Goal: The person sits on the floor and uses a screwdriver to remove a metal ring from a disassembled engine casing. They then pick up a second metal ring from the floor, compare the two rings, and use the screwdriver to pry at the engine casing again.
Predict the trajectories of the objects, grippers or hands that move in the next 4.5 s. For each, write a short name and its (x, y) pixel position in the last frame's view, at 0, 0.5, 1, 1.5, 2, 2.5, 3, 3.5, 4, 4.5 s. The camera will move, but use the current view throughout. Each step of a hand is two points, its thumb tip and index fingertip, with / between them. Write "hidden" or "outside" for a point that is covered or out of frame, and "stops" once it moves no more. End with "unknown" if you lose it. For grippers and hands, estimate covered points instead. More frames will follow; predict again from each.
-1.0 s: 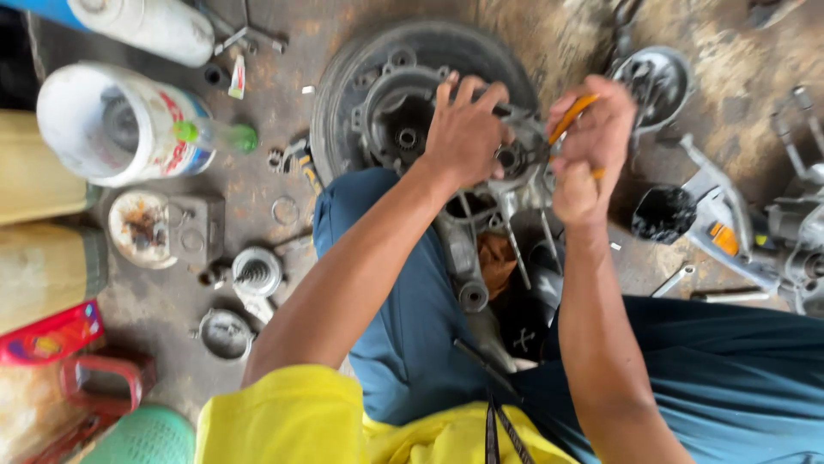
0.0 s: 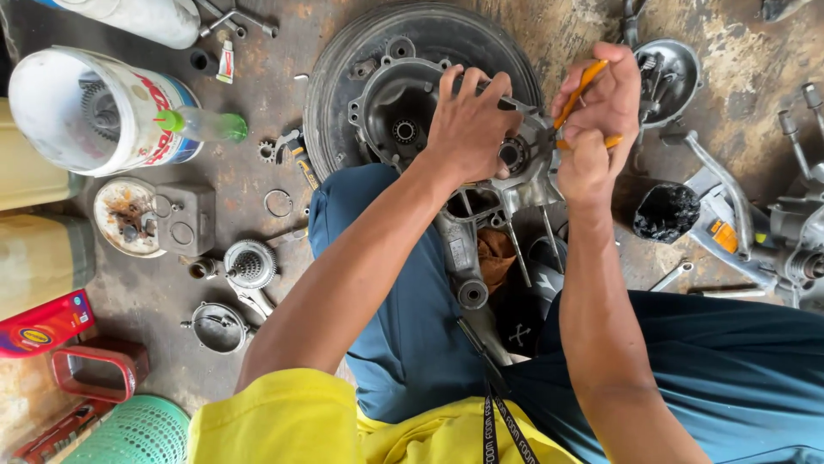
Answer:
orange-handled pliers: (566, 129) (563, 135) (578, 140) (586, 155) (582, 158) (579, 154) (590, 154) (623, 153) (582, 145) (578, 145)
left hand: (499, 173)/(509, 138) (506, 174)/(508, 139) (507, 169)/(509, 138) (496, 167)/(506, 140) (493, 166)/(505, 142) (490, 166)/(505, 141) (479, 147)/(501, 141) (492, 132)/(513, 102) (501, 135)/(510, 109) (497, 123)/(510, 105)
right hand: (575, 140)/(595, 49) (574, 131)/(598, 52) (583, 131)/(623, 73) (601, 134)/(622, 115) (599, 139)/(623, 130) (592, 140)/(616, 129) (605, 144)/(635, 126) (639, 144)/(708, 99) (579, 152)/(626, 70) (581, 144)/(635, 66)

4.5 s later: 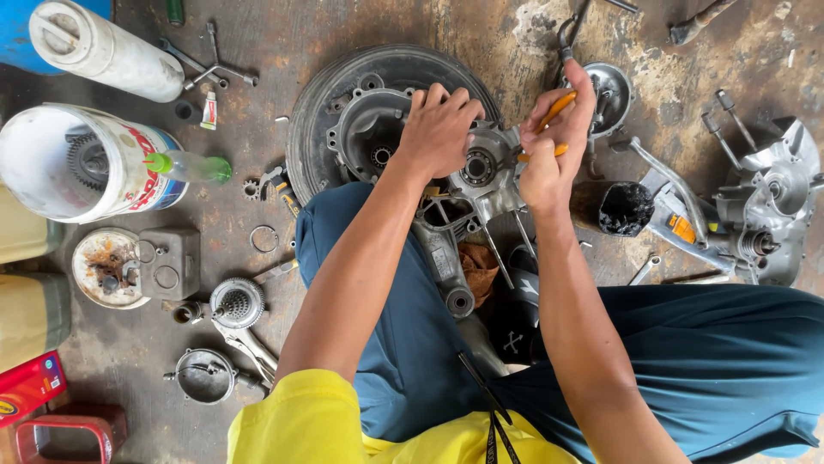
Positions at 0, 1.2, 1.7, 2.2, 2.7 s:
orange-handled pliers: (536, 137) (537, 133) (542, 131) (543, 132) (597, 124)
left hand: (465, 133)/(474, 116) (451, 153)/(475, 105) (436, 155)/(476, 105) (448, 161)/(476, 103) (473, 147)/(484, 129)
right hand: (538, 136)/(571, 64) (531, 132)/(564, 72) (543, 127)/(564, 75) (542, 125)/(567, 76) (625, 106)/(677, 46)

